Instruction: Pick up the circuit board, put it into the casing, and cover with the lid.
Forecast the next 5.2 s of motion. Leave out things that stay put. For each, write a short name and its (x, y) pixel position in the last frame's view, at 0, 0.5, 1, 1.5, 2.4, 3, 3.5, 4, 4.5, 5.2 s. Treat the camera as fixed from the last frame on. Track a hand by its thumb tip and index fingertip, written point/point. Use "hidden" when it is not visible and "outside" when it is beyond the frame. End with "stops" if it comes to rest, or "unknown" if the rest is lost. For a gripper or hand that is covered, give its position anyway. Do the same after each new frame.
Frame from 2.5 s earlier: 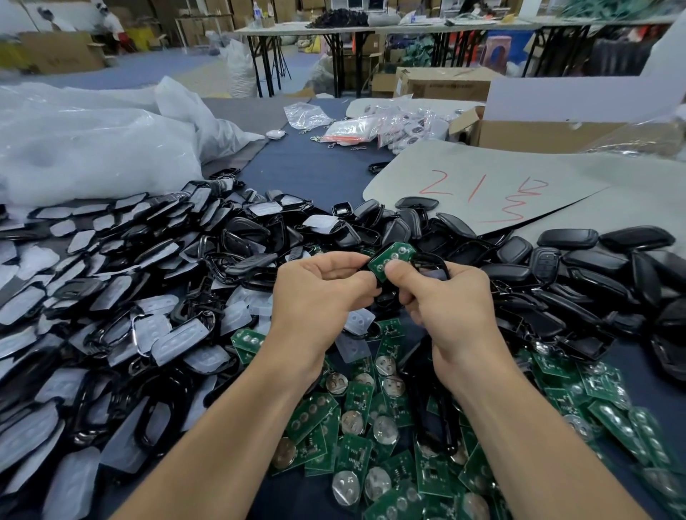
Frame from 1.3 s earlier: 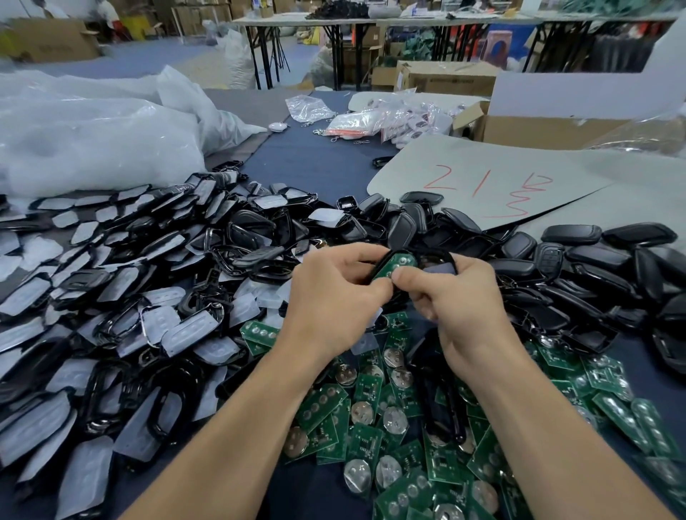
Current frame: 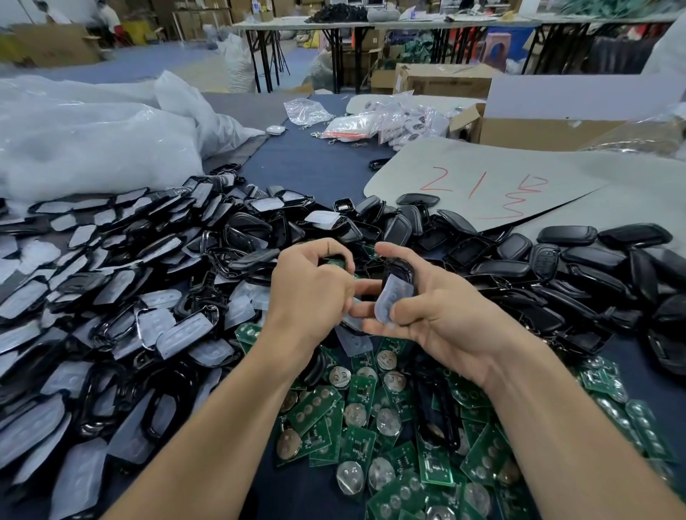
green circuit board: (336, 264) (334, 264) (333, 264) (331, 262) (334, 264) (331, 262) (331, 266) (319, 258) (308, 251) (323, 255)
black key fob casing: (330, 261) (329, 260) (328, 260) (328, 260) (330, 261) (328, 259) (329, 261) (316, 254) (306, 247) (322, 253)
black key fob lid with rubber pad: (393, 294) (390, 291) (377, 274) (376, 264) (377, 259) (378, 264) (377, 270) (379, 273) (377, 269) (376, 258)
left hand: (336, 304)/(355, 283) (371, 269)/(370, 286) (380, 264)/(365, 261) (373, 260)/(359, 255) (373, 256)/(346, 242) (360, 255)/(353, 262) (368, 256)/(359, 261) (353, 257)/(354, 252) (352, 236)/(351, 244) (363, 256)/(369, 256)
right hand: (389, 329)/(369, 251) (382, 323)/(376, 235) (372, 309)/(374, 262) (385, 281)/(375, 269) (382, 278)/(385, 270) (387, 271)/(387, 270) (380, 278)/(384, 275) (394, 255)/(366, 284) (379, 274)/(360, 272) (380, 276)/(383, 265)

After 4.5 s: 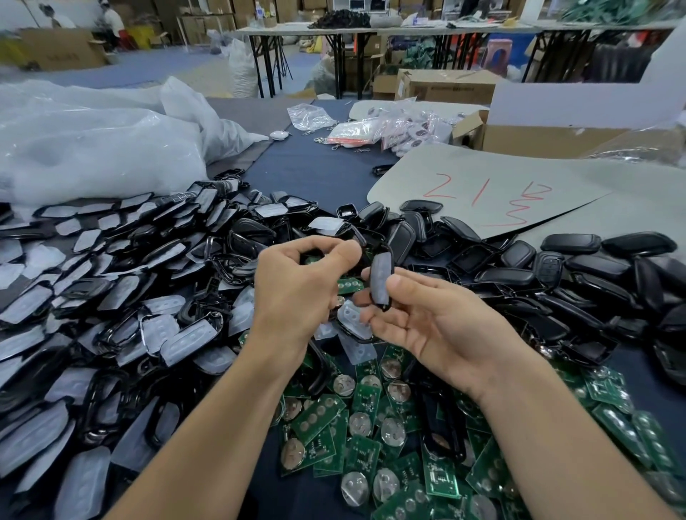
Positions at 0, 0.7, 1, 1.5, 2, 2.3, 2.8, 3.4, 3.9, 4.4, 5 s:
green circuit board: (312, 258) (327, 263) (316, 261) (347, 281) (333, 282) (353, 274) (351, 271) hidden hidden hidden hidden
black key fob casing: (311, 255) (326, 261) (316, 257) (347, 277) (336, 287) (349, 279) (356, 285) (370, 275) (370, 269) (387, 288) (388, 291)
black key fob lid with rubber pad: (382, 278) (381, 266) (373, 260) (398, 263) (401, 265) (392, 268) (376, 276) (381, 275) (373, 269) (390, 285) (390, 287)
left hand: (356, 244)/(355, 252) (367, 264)/(374, 265) (360, 260)/(364, 255) (378, 285)/(399, 263) (326, 261)/(360, 245) (353, 269)/(369, 251) (361, 278)/(365, 249) (370, 280)/(378, 261) (386, 288)/(376, 262) (375, 271)/(385, 260) (372, 269)/(380, 260)
right hand: (383, 282)/(364, 280) (384, 284)/(387, 273) (399, 260)/(394, 273) (408, 255)/(385, 263) (407, 266)/(385, 260) (389, 280)/(376, 262) (363, 299)/(370, 271) (365, 303)/(375, 271) (356, 306)/(367, 269) (364, 306)/(372, 270) (388, 286)/(385, 268)

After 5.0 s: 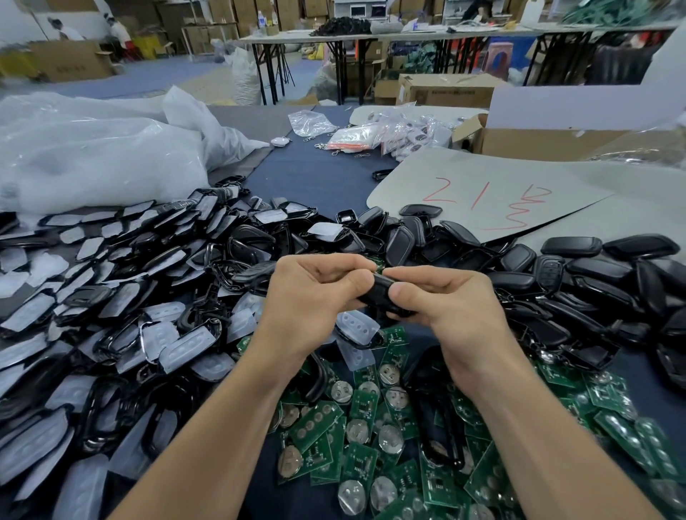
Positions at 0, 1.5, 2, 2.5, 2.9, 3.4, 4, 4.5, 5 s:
black key fob casing: (386, 296) (381, 278) (378, 269) (375, 280) (370, 283) (379, 273) (373, 282) (371, 287) (383, 295)
black key fob lid with rubber pad: (388, 292) (383, 276) (383, 267) (379, 278) (376, 280) (384, 271) (377, 280) (376, 286) (385, 294)
left hand: (370, 275)/(378, 266) (376, 271)/(382, 258) (377, 265)/(389, 249) (363, 252)/(395, 281) (366, 257)/(391, 284) (372, 260)/(395, 253) (364, 299)/(373, 252) (375, 313)/(373, 259) (382, 272)/(387, 258)
right hand: (387, 291)/(382, 273) (376, 289)/(382, 266) (375, 286)/(382, 271) (357, 302)/(363, 303) (360, 303)/(364, 309) (369, 288)/(373, 279) (369, 307)/(363, 270) (367, 315)/(361, 277) (379, 313)/(362, 278)

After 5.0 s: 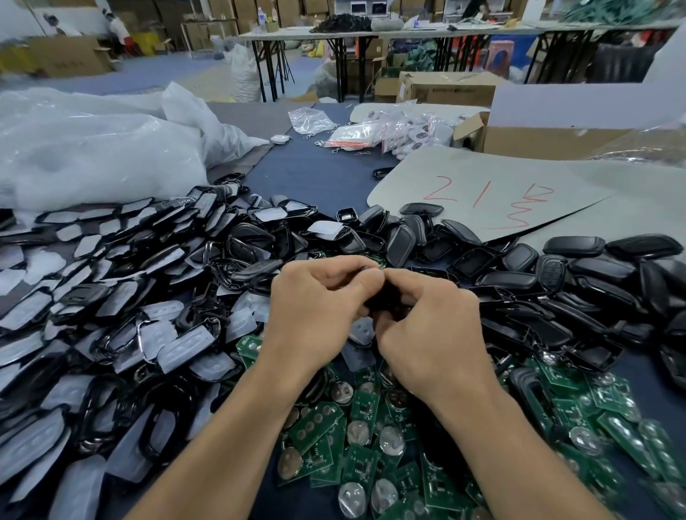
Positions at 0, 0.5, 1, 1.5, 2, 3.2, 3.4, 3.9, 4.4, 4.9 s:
black key fob casing: (384, 295) (371, 287) (378, 294) (384, 282) (367, 285) hidden hidden hidden hidden hidden
black key fob lid with rubber pad: (386, 294) (369, 287) (379, 292) (385, 281) (371, 283) hidden hidden hidden hidden hidden
black key fob casing: hidden hidden hidden hidden hidden (372, 282) (384, 275) (366, 272) (307, 268) (310, 300)
left hand: (382, 272)/(387, 258) (352, 268)/(367, 266) (365, 272)/(375, 267) (376, 272)/(381, 264) (357, 255)/(388, 270) (349, 277)/(364, 251) (369, 271)/(368, 232) (366, 273)/(384, 259) (316, 279)/(327, 251) (331, 295)/(320, 285)
right hand: (380, 313)/(362, 278) (381, 304)/(372, 259) (381, 286)/(377, 270) (376, 286)/(371, 273) (372, 285)/(363, 281) (387, 304)/(383, 295) (388, 284)/(390, 269) (379, 299)/(367, 281) (382, 344)/(375, 324) (409, 321)/(398, 315)

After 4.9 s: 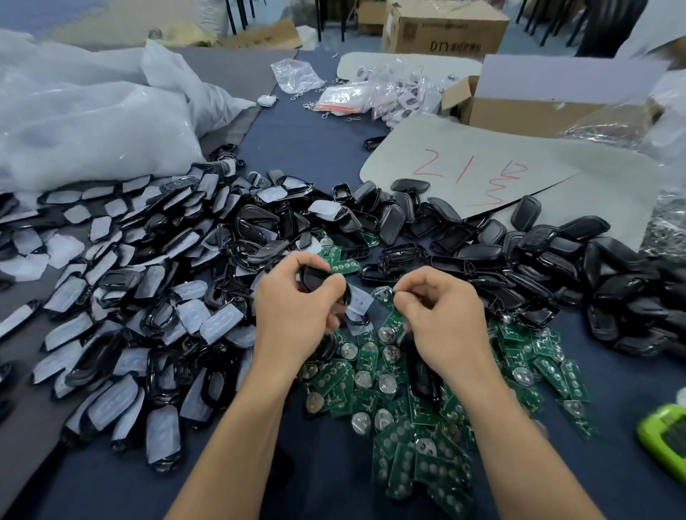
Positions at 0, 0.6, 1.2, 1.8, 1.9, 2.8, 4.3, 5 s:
black key fob casing: (322, 283) (345, 314) (337, 313) (363, 314) (360, 315) (371, 346) (361, 335) (361, 341)
green circuit board: (398, 306) (418, 302) (397, 302) (380, 307) (379, 309) (368, 353) (370, 339) (367, 346)
left hand: (338, 278)/(330, 271) (335, 306)/(348, 325) (333, 311)/(346, 291) (362, 313)/(354, 282) (363, 314)/(352, 287) (366, 337)/(378, 331) (365, 350)/(367, 321) (362, 351)/(363, 327)
right hand: (400, 296)/(393, 294) (405, 316)/(413, 298) (391, 319)/(406, 288) (383, 318)/(388, 294) (380, 318)/(388, 299) (372, 364)/(362, 339) (381, 323)/(385, 316) (378, 333)/(381, 340)

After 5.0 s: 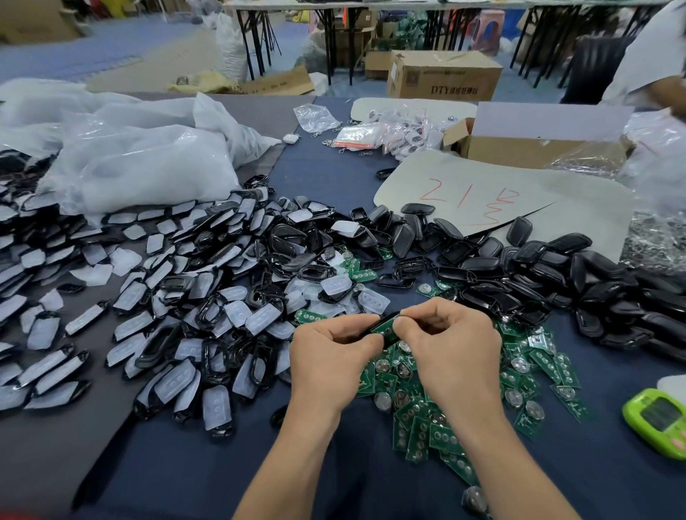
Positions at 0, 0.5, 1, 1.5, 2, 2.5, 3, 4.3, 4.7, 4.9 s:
black key fob casing: (382, 326) (383, 321) (379, 329) (223, 315) (270, 312) (352, 328) (352, 324) (377, 330) (390, 341) (393, 338)
green circuit board: (387, 330) (387, 327) (300, 318) (220, 311) (268, 311) (351, 330) (352, 326) (377, 325) hidden hidden
black key fob lid with rubber pad: hidden hidden hidden hidden (344, 297) (387, 301) (384, 301) (389, 330) (397, 341) (399, 338)
left hand: (381, 337)/(384, 313) (380, 335)/(384, 308) (381, 344)/(400, 320) (232, 313)/(209, 301) (292, 321)/(291, 302) (385, 326)/(386, 321) (380, 311)/(384, 301) (384, 334)/(388, 310) (387, 361)/(393, 322) (390, 358)/(396, 320)
right hand: (395, 321)/(398, 324) (392, 317)/(396, 317) (379, 332)/(375, 328) (274, 321)/(252, 315) (329, 305)/(326, 295) (373, 306)/(360, 299) (383, 314)/(379, 312) (385, 354)/(380, 328) (392, 365)/(387, 324) (392, 361)/(387, 321)

